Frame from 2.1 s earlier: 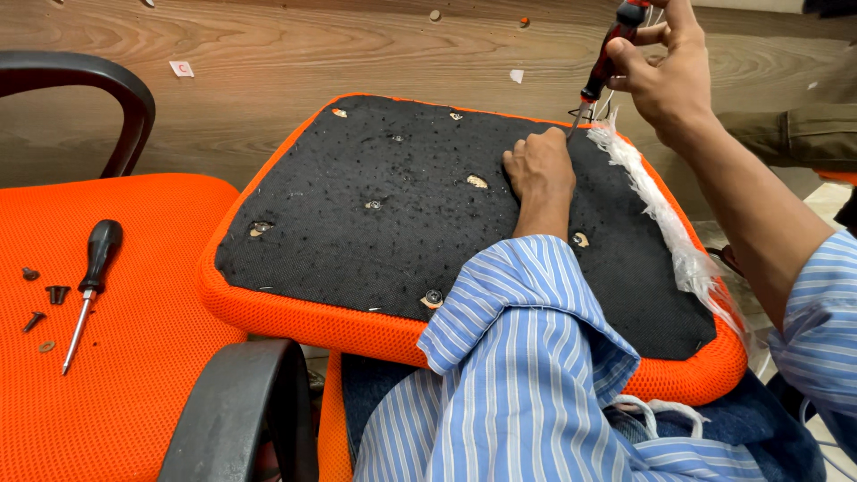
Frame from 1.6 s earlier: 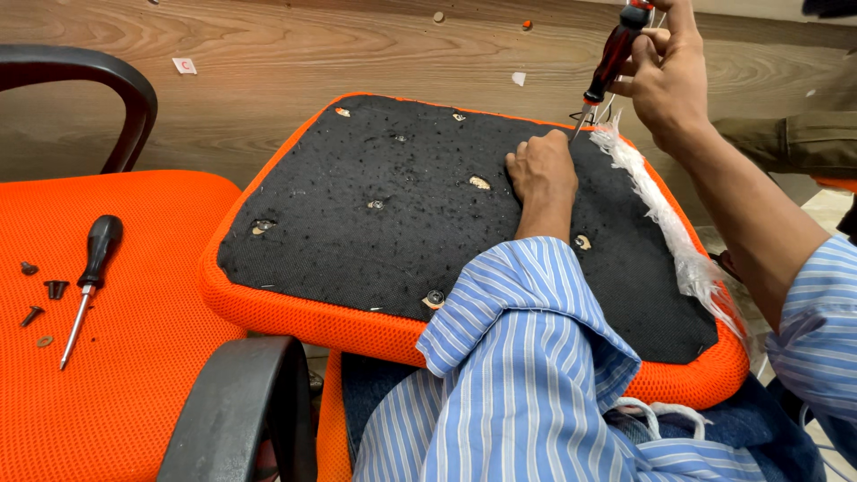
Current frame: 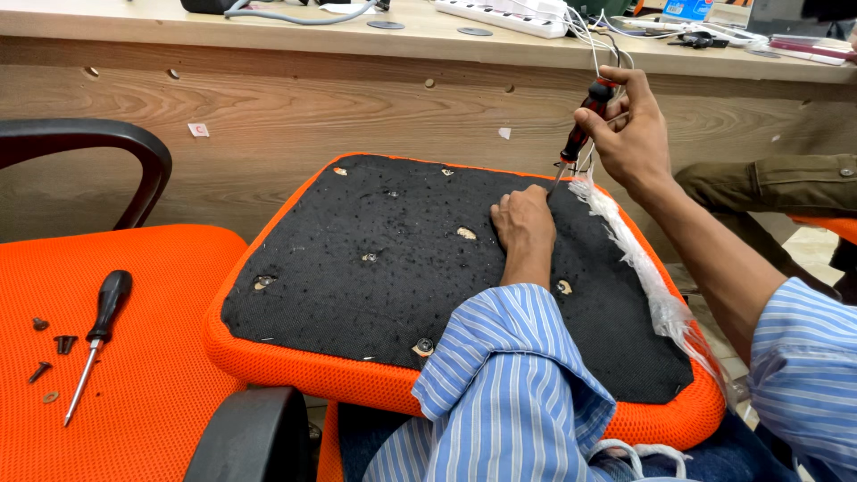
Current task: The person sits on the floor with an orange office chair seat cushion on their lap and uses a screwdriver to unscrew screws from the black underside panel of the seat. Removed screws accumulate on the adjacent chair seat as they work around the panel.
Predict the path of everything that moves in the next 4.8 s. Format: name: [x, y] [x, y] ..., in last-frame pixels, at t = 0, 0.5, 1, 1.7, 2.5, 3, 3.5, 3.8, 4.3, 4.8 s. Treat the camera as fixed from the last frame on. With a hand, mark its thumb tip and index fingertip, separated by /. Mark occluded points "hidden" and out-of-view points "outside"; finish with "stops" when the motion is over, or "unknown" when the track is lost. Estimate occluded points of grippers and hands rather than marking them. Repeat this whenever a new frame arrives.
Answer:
left hand: [538, 202]/[542, 196] [539, 205]/[544, 198] [540, 209]/[543, 206] [541, 213]/[540, 208] [548, 216]/[536, 196] [552, 208]/[539, 197] [541, 200]/[540, 203] stops
right hand: [578, 117]/[601, 75] [586, 119]/[607, 84] [587, 117]/[610, 86] [580, 121]/[596, 71] [562, 131]/[580, 80] [566, 125]/[582, 77] [570, 123]/[608, 82] [573, 119]/[591, 78] [574, 121]/[599, 81] [569, 123]/[589, 80]

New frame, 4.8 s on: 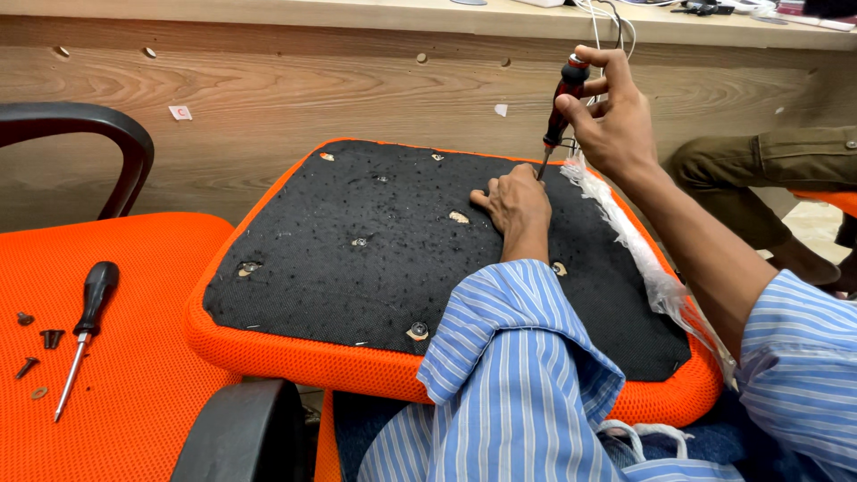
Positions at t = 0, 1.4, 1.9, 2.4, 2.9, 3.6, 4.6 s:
red and black screwdriver: [560, 115] [563, 111] [571, 111] [574, 108] [592, 119] [579, 113] [573, 109]
left hand: [538, 182]/[535, 186] [540, 179]/[541, 180] [542, 183]/[539, 179] [551, 184]/[542, 178] [558, 188]/[546, 186] [546, 187]/[537, 182] [536, 187]/[538, 181]
right hand: [563, 101]/[583, 55] [564, 89]/[578, 50] [567, 106]/[593, 50] [567, 102]/[593, 44] [589, 108]/[620, 51] [600, 90]/[609, 45] [577, 99]/[602, 47]

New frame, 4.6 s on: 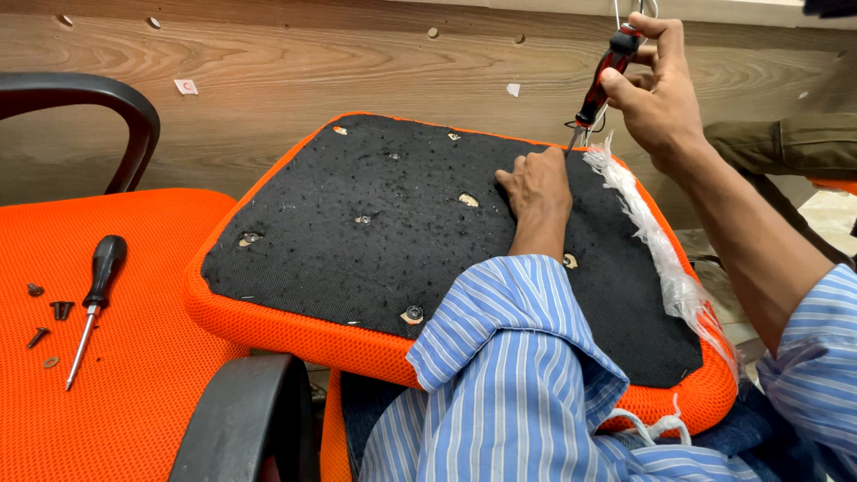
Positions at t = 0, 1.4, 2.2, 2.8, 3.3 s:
left hand: [554, 172]/[556, 166] [550, 170]/[553, 166] [566, 180]/[556, 167] [566, 185]/[557, 161] [551, 175]/[555, 164]
right hand: [604, 80]/[634, 23] [621, 60]/[634, 18] [597, 90]/[639, 34] [593, 90]/[626, 22] [609, 75]/[636, 23]

